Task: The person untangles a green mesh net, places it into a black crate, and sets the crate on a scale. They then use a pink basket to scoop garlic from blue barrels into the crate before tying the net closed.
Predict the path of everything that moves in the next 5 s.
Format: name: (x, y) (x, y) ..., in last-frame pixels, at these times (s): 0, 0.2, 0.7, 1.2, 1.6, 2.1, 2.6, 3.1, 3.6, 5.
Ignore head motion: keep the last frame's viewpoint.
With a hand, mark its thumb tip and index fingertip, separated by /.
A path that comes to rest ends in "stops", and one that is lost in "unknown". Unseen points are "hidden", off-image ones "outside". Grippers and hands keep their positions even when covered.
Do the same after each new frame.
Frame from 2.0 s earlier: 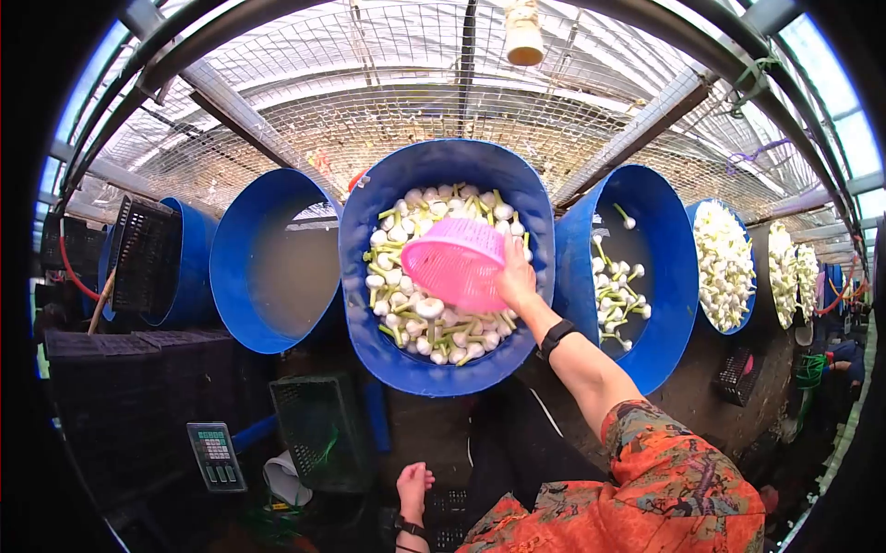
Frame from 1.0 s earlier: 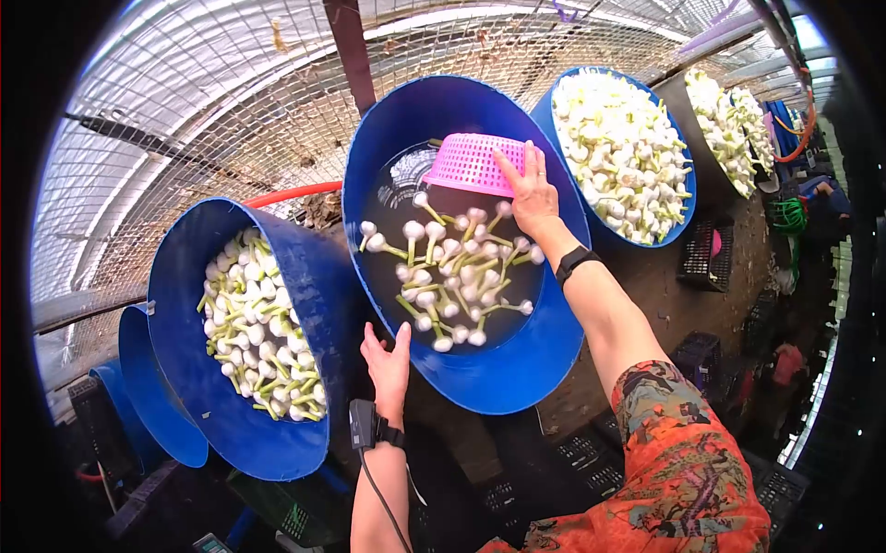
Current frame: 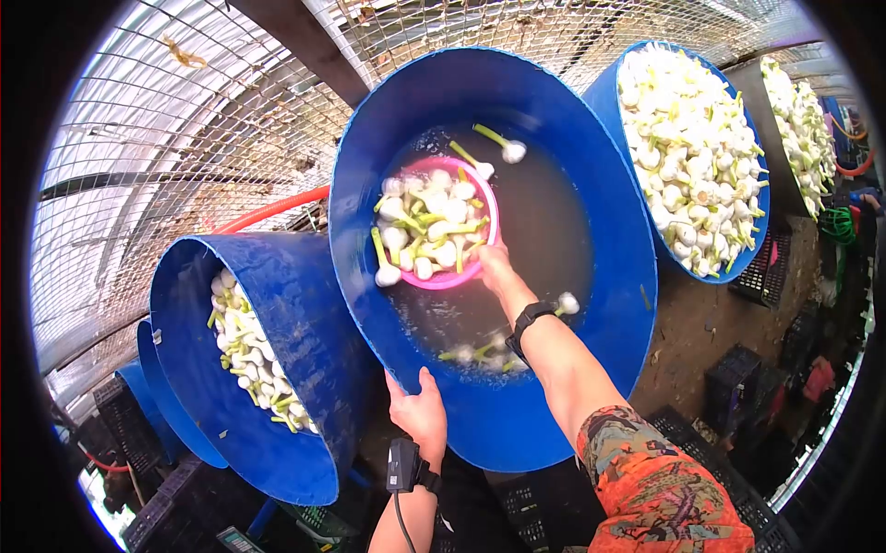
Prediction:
pink plastic basket: (439, 224) (448, 209) (499, 206) (488, 314) (449, 295) (460, 197) (495, 213) (438, 418) (247, 548) (464, 177)
left hand: (423, 372)/(392, 362) (421, 372)/(392, 362) (420, 371)/(387, 363) (422, 373)/(391, 361) (420, 375)/(396, 364) (415, 379)/(394, 366) (420, 377)/(384, 362) (293, 458)/(320, 417) outside (368, 474)/(327, 470)
right hand: (474, 257)/(483, 224) (487, 246)/(489, 217) (544, 227)/(529, 191) (519, 325)/(512, 288) (483, 315)/(489, 280) (483, 236)/(476, 225) (515, 270)/(513, 245) (526, 488)/(515, 436) outside/(243, 539) (547, 213)/(507, 161)

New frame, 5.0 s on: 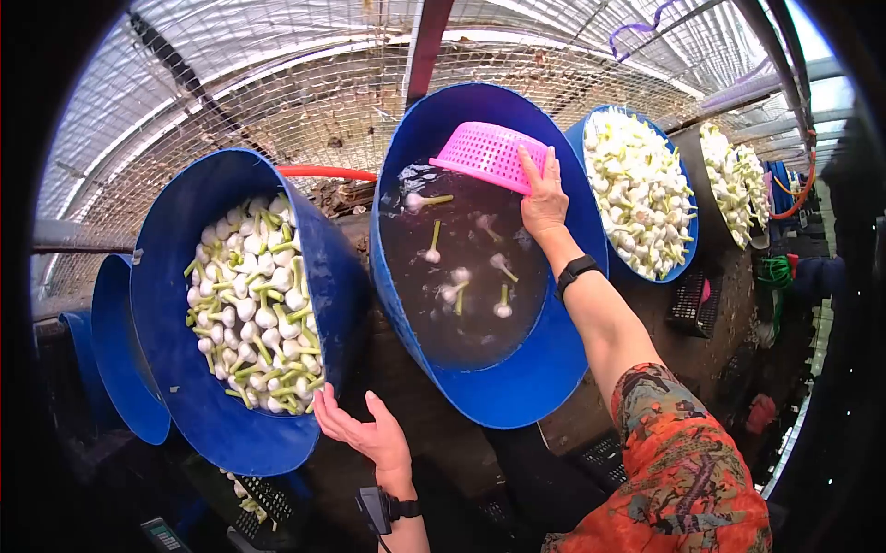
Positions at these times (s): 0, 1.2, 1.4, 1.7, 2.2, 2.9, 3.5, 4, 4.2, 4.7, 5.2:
pink plastic basket: (491, 156) (450, 304) (443, 289) (471, 213) (488, 187) (471, 220) (306, 269) outside outside (139, 361) (246, 271)
left hand: (372, 393)/(332, 382) (431, 311)/(391, 291) (431, 311)/(391, 291) (425, 314)/(389, 294) (428, 316)/(392, 292) (425, 314)/(388, 290) (359, 426)/(344, 406) outside outside (255, 545)/(259, 534) (189, 421)/(187, 421)
right hand: (539, 190)/(524, 148) (492, 311)/(487, 282) (488, 309)/(481, 287) (513, 252)/(514, 229) (503, 224)/(508, 186) (505, 250)/(506, 230) (428, 398)/(440, 308) (174, 544)/(160, 544) (160, 546)/(147, 545) (169, 385)/(122, 350) (271, 295)/(260, 246)

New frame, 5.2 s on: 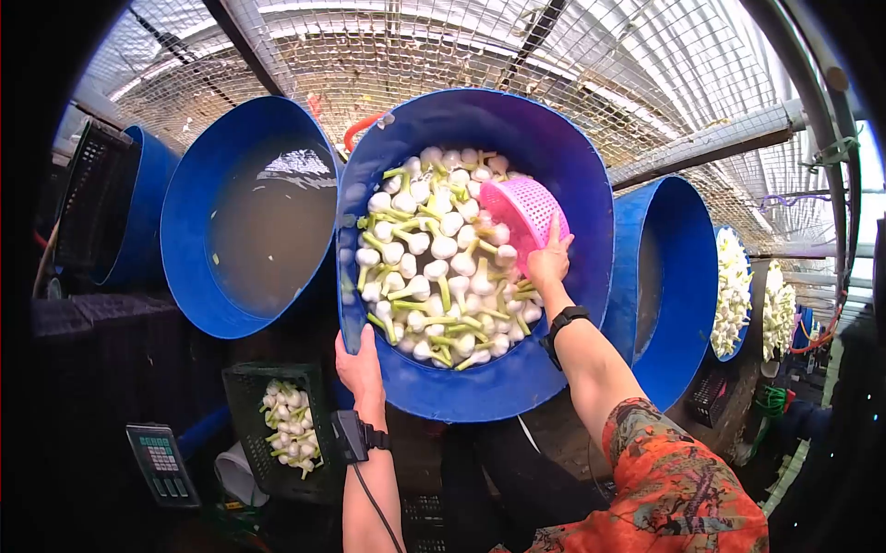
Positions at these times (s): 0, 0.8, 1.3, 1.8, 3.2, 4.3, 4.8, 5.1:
pink plastic basket: (523, 220) (434, 247) (461, 257) (374, 320) (510, 217) (437, 286) (469, 298) (256, 390)
left hand: (371, 333)/(347, 331) (369, 335)/(350, 332) (360, 328)/(346, 331) (207, 359)/(229, 322) (367, 328)/(340, 323) (359, 327)/(337, 325) (317, 339)/(311, 321) (159, 446)/(185, 404)
right hand: (539, 253)/(559, 211) (455, 274)/(453, 266) (501, 301)/(491, 284) (466, 392)/(452, 323) (534, 247)/(534, 208) (489, 306)/(476, 288) (544, 347)/(524, 321) (313, 431)/(294, 390)

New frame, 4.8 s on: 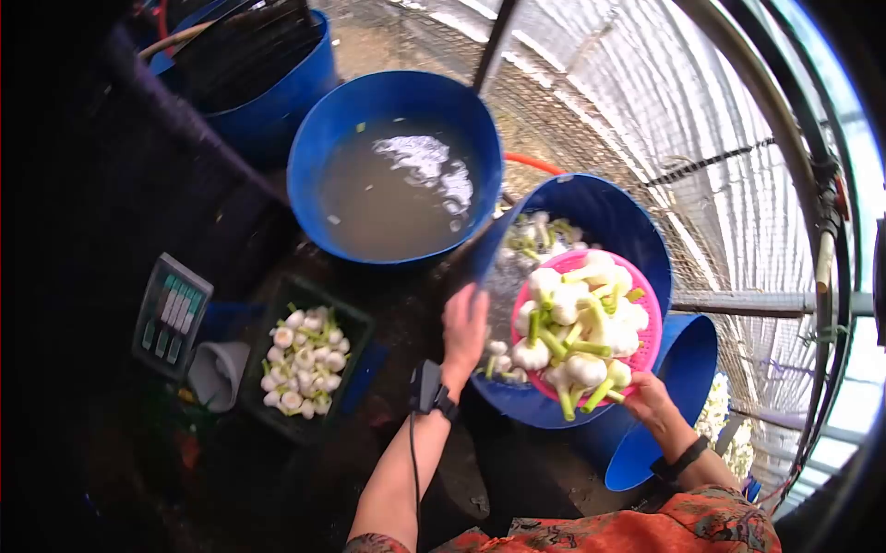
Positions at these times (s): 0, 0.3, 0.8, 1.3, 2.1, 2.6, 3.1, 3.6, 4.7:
pink plastic basket: (587, 328) (415, 311) (232, 352) (386, 258) (508, 289) (551, 307) (429, 310) (228, 377) (581, 335)
left hand: (487, 300)/(471, 284) (264, 303)/(310, 281) (201, 379)/(221, 363) (248, 411)/(262, 398) (392, 445)/(385, 439) (410, 427)/(400, 417) (272, 359)/(277, 323) (211, 404)/(228, 381) (350, 456)/(347, 453)
right hand: (624, 376)/(611, 358) (481, 365)/(467, 327) (267, 339)/(247, 323) (453, 310)/(480, 271) (521, 318)/(523, 310) (570, 351)/(569, 335) (490, 389)/(508, 327) (262, 363)/(244, 353) (603, 339)/(604, 343)

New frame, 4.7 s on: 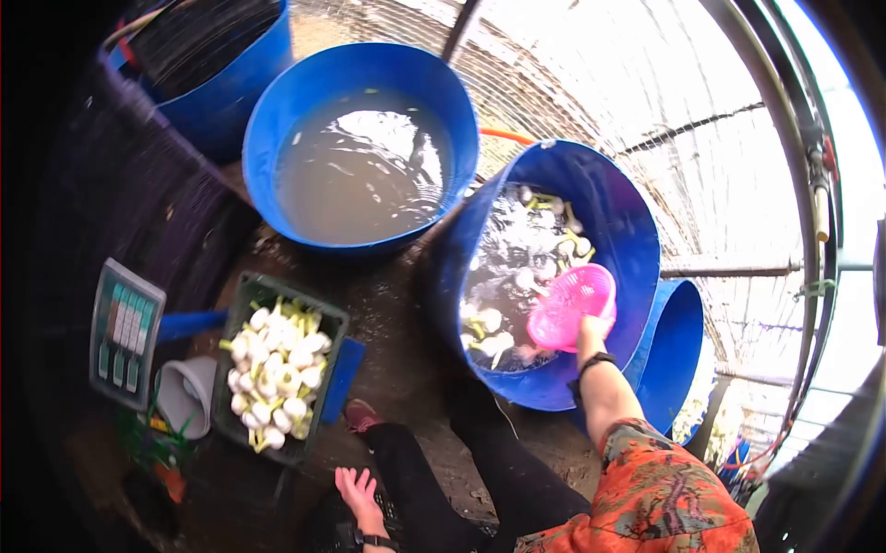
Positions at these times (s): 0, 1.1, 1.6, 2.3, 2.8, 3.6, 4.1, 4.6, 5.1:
pink plastic basket: (572, 308) (573, 274) (253, 331) (257, 316) (230, 348) (563, 303) (523, 281) (600, 307) (331, 391)
garlic bulb with green stem: hidden hidden hidden hidden hidden hidden hidden (551, 282) (298, 385)
garlic bulb with green stem: hidden hidden hidden hidden hidden hidden hidden (563, 331) (336, 419)
left hand: (343, 472)/(339, 468) (359, 434)/(340, 422) (291, 508)/(283, 507) (299, 515)/(289, 513) (297, 508)/(286, 506) (356, 476)/(328, 473) (416, 428)/(382, 416) (554, 341)/(534, 279) (327, 413)/(307, 377)
right hand: (595, 310)/(596, 314) (620, 346)/(632, 298) (324, 326)/(290, 297) (296, 329)/(298, 285) (294, 357)/(267, 317) (579, 318)/(579, 318) (550, 310)/(556, 290) (645, 382)/(663, 327) (419, 443)/(412, 395)

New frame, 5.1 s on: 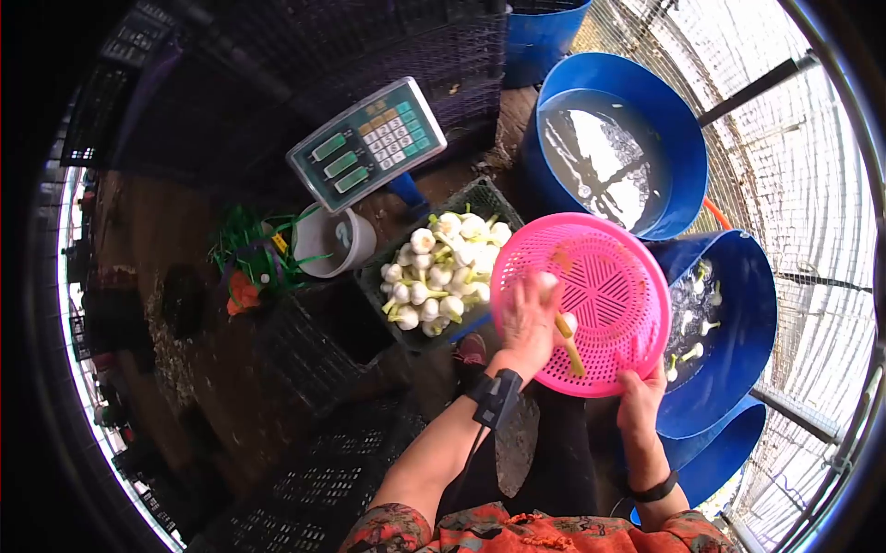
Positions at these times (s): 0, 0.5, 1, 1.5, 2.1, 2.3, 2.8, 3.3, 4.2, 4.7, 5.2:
pink plastic basket: (580, 304) (517, 299) (515, 297) (488, 316) (492, 318) (490, 319) (716, 355) (702, 386) (715, 288) (656, 295) (667, 342)
garlic bulb with green stem: (545, 286) (430, 303) hidden hidden hidden hidden hidden hidden hidden hidden hidden
garlic bulb with green stem: (566, 326) (495, 317) (488, 304) (468, 320) (474, 320) (484, 320) (688, 330) hidden hidden hidden hidden
left hand: (549, 320)/(563, 285) (447, 314)/(427, 284) (475, 332)/(463, 295) (482, 344)/(475, 303) (478, 335)/(478, 310) (488, 336)/(487, 302) (406, 362)/(390, 334) (395, 394)/(383, 377) (472, 349)/(462, 341) (516, 343)/(503, 338) (480, 357)/(473, 348)
right hand: (622, 373)/(642, 337) (552, 355)/(571, 322) (548, 362)/(562, 330) (529, 377)/(541, 341) (529, 378)/(540, 346) (528, 377)/(539, 344) (714, 417)/(723, 411) (708, 422)/(715, 429) (718, 309)/(731, 304) (669, 324)/(675, 314) (671, 384)/(670, 374)

